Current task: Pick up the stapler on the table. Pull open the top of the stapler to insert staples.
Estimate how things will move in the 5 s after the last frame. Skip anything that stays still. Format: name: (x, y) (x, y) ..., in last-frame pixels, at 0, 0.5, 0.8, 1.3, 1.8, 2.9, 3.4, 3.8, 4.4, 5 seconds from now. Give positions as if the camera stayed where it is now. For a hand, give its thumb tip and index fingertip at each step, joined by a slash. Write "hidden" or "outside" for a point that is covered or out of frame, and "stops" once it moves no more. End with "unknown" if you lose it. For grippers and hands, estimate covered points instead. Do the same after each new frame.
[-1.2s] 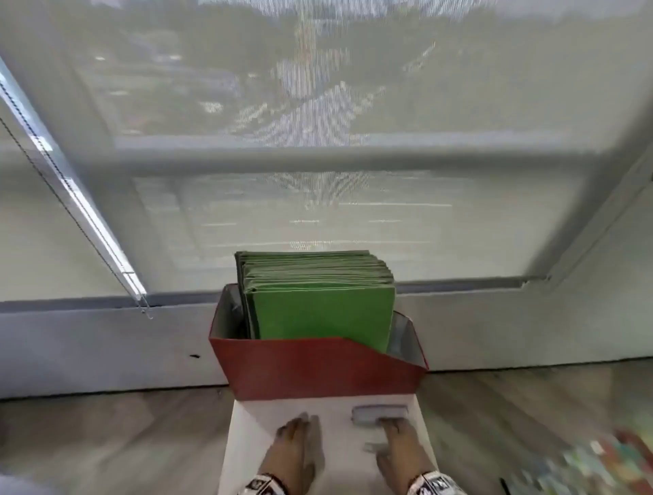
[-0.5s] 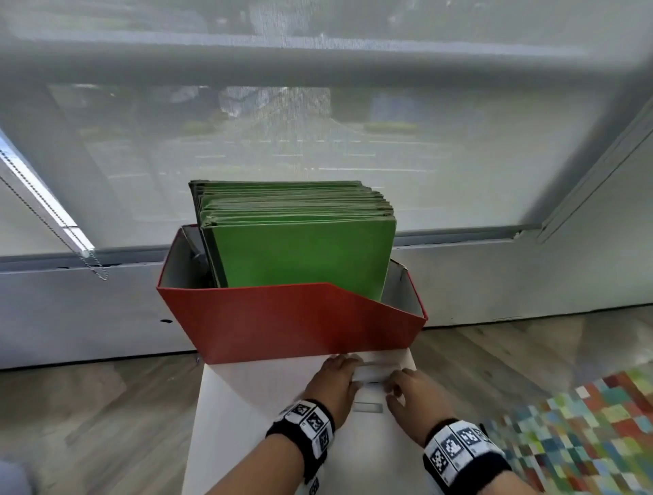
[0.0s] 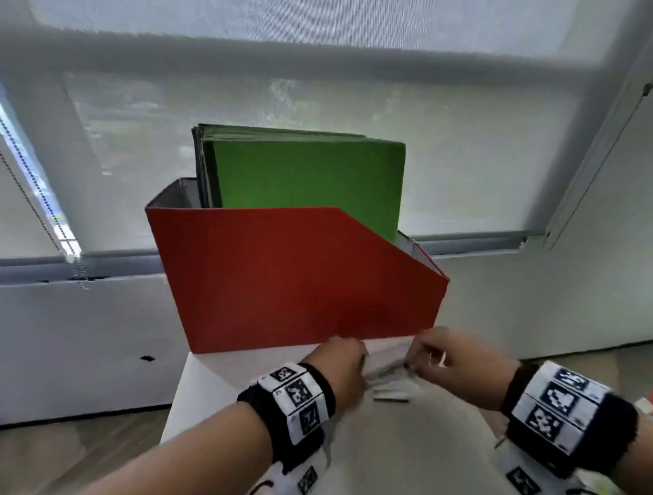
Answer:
white stapler: (387, 363) (368, 386) (358, 395) (336, 383) (347, 451) (346, 391) (352, 419) (339, 399) (327, 399) (323, 402)
strip of metal staples: (391, 396) (391, 396) (391, 396) (391, 396) (391, 396) (391, 396) (391, 396) (391, 396) (391, 412) (353, 376)
left hand: (363, 377)/(359, 372) (342, 398)/(348, 380) (330, 402)/(334, 376) (310, 375)/(308, 371) (350, 409)/(378, 400) (327, 392)/(363, 387) (351, 383)/(377, 407) (320, 341)/(362, 375) (306, 344)/(348, 376) (302, 347)/(343, 379)
right hand: (412, 363)/(411, 370) (380, 389)/(373, 359) (373, 407)/(364, 379) (341, 388)/(355, 393) (328, 459)/(312, 400) (330, 290)/(361, 321) (332, 292)/(372, 348) (384, 377)/(394, 382) (402, 439)/(395, 419) (363, 409)/(363, 419)

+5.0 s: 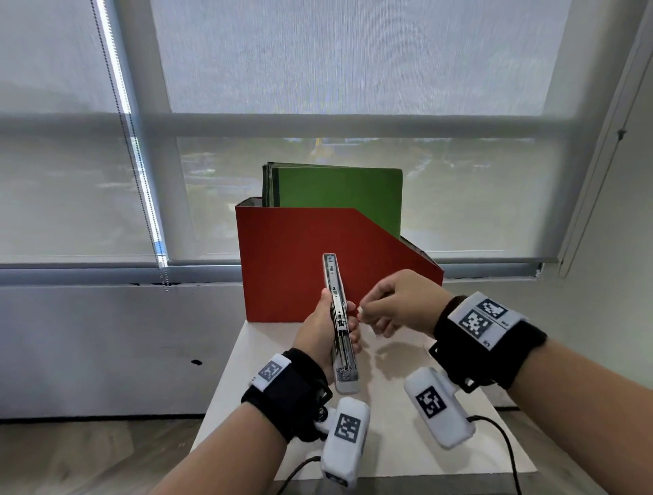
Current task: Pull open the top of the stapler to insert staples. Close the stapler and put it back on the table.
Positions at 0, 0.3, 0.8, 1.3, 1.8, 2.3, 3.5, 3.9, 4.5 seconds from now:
white stapler: (340, 324) (337, 319) (331, 318) (347, 330) (350, 321) (345, 315) (340, 324) (342, 332) (356, 318)
left hand: (327, 287)/(354, 310) (326, 283)/(356, 303) (319, 282)/(347, 305) (336, 286)/(366, 315) (347, 342)/(370, 346) (340, 324)/(361, 326) (336, 295)/(353, 309) (334, 306)/(346, 322) (327, 325)/(325, 315)
right hand: (365, 318)/(364, 321) (339, 332)/(344, 331) (332, 332)/(338, 335) (341, 272)/(345, 292) (356, 277)/(361, 280) (347, 287)/(358, 278) (335, 305)/(354, 312) (338, 329)/(349, 326) (371, 316)/(357, 311)

